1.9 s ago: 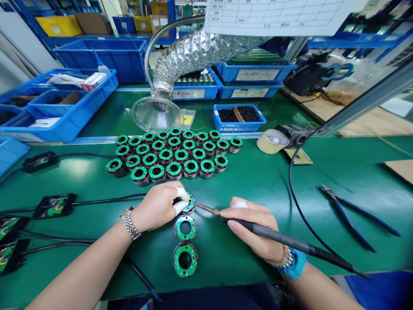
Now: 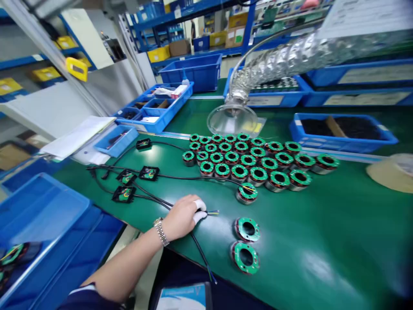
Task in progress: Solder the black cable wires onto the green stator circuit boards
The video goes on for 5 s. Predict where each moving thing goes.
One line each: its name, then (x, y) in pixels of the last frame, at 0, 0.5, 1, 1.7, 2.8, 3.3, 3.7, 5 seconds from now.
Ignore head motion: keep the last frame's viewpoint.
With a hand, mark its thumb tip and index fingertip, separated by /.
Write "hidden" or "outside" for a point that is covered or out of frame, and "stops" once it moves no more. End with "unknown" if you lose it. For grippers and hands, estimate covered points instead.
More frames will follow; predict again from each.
soldering iron: outside (377, 259) (305, 244) (308, 248) (390, 300) (387, 298) (394, 303) outside
black cable with controller box: (166, 203) (175, 208) (178, 199) (184, 202) (188, 199) stops
left hand: (202, 212)/(202, 212) (236, 221)/(246, 222) (241, 229)/(245, 231) (243, 223)/(249, 224) (246, 224)/(245, 227) stops

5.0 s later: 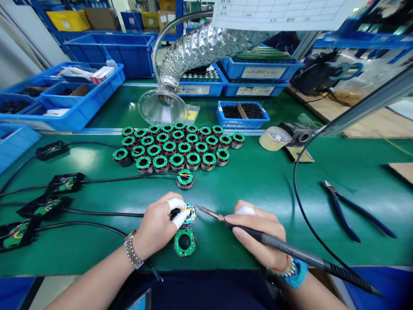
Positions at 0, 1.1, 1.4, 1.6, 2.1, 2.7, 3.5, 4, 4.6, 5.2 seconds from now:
soldering iron: (271, 241) (273, 234) (273, 234) (273, 234) (269, 237) (267, 239) (241, 237) (210, 225) (270, 258) (267, 250)
black cable with controller box: (103, 214) (105, 214) (106, 213) (105, 213) (105, 213) (106, 211) (105, 211) (106, 204) (107, 209) (108, 210)
left hand: (186, 211)/(185, 216) (184, 206)/(190, 207) (185, 214)/(187, 216) (185, 211)/(185, 210) (188, 213)/(189, 215) (186, 212)/(188, 215) (187, 212)/(187, 216) (186, 213)/(187, 219) (184, 213)/(190, 217) (187, 212)/(191, 214)
right hand: (237, 228)/(225, 223) (240, 221)/(232, 215) (239, 221)/(232, 214) (241, 222)/(233, 215) (236, 228)/(226, 224) (233, 230)/(223, 225) (214, 222)/(209, 210) (189, 222)/(188, 198) (239, 242)/(226, 233) (236, 239)/(223, 231)

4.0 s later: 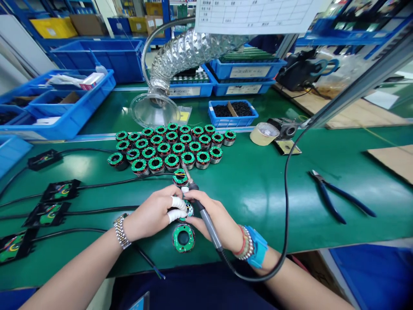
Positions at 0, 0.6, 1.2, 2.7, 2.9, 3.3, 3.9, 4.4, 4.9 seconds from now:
soldering iron: (206, 220) (261, 243) (258, 237) (268, 237) (232, 243) (212, 232) (219, 238) (225, 236) (250, 238)
stator with green circuit board: (185, 209) (185, 212) (186, 212) (183, 195) stops
stator with green circuit board: (183, 238) (183, 238) (183, 238) (183, 238) (183, 238) (192, 222) stops
black cable with controller box: (85, 229) (85, 229) (85, 229) (85, 229) (87, 231) (81, 251) (83, 251) (88, 256) (95, 244)
left hand: (183, 211)/(185, 217) (182, 211)/(187, 215) (184, 210)/(188, 212) (170, 219)/(180, 214) (150, 269)/(156, 270) (174, 236)/(182, 231) (181, 229)/(188, 226) (190, 230)/(195, 225) (190, 221)/(193, 224)
right hand: (186, 219)/(183, 196) (233, 233)/(220, 225) (230, 230)/(218, 224) (241, 224)/(237, 211) (208, 246)/(205, 227) (194, 237)/(192, 215) (194, 229)/(193, 218) (199, 227)/(200, 214) (220, 223)/(219, 217)

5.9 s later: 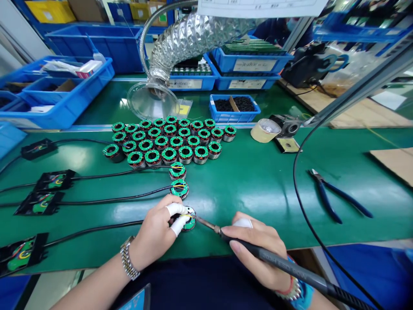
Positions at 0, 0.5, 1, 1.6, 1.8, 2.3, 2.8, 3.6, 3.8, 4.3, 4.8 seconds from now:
soldering iron: (265, 255) (265, 259) (274, 264) (214, 230) (214, 230) (214, 229) (215, 229) (271, 258) (268, 258) (266, 258) (260, 251)
right hand: (234, 241)/(222, 234) (238, 244)/(223, 237) (244, 245)/(230, 239) (191, 229)/(190, 206) (191, 229)/(191, 207) (191, 229)/(192, 207) (191, 229)/(193, 207) (241, 244)/(227, 236) (237, 244)/(223, 237) (236, 245)/(222, 238) (228, 235)/(223, 222)

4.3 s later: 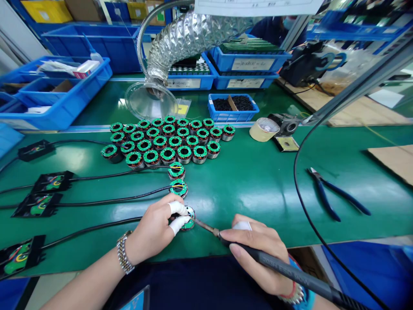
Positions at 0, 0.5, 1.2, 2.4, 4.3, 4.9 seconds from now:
soldering iron: (265, 257) (260, 253) (215, 231) (272, 258) (307, 125) (324, 111)
black cable with controller box: (88, 229) (89, 229) (90, 226) (90, 232) (150, 227) (150, 227)
right hand: (235, 245)/(221, 239) (227, 235)/(222, 222) (189, 233)/(188, 206) (238, 247)/(225, 241) (306, 122)/(302, 124) (182, 208)/(172, 210)

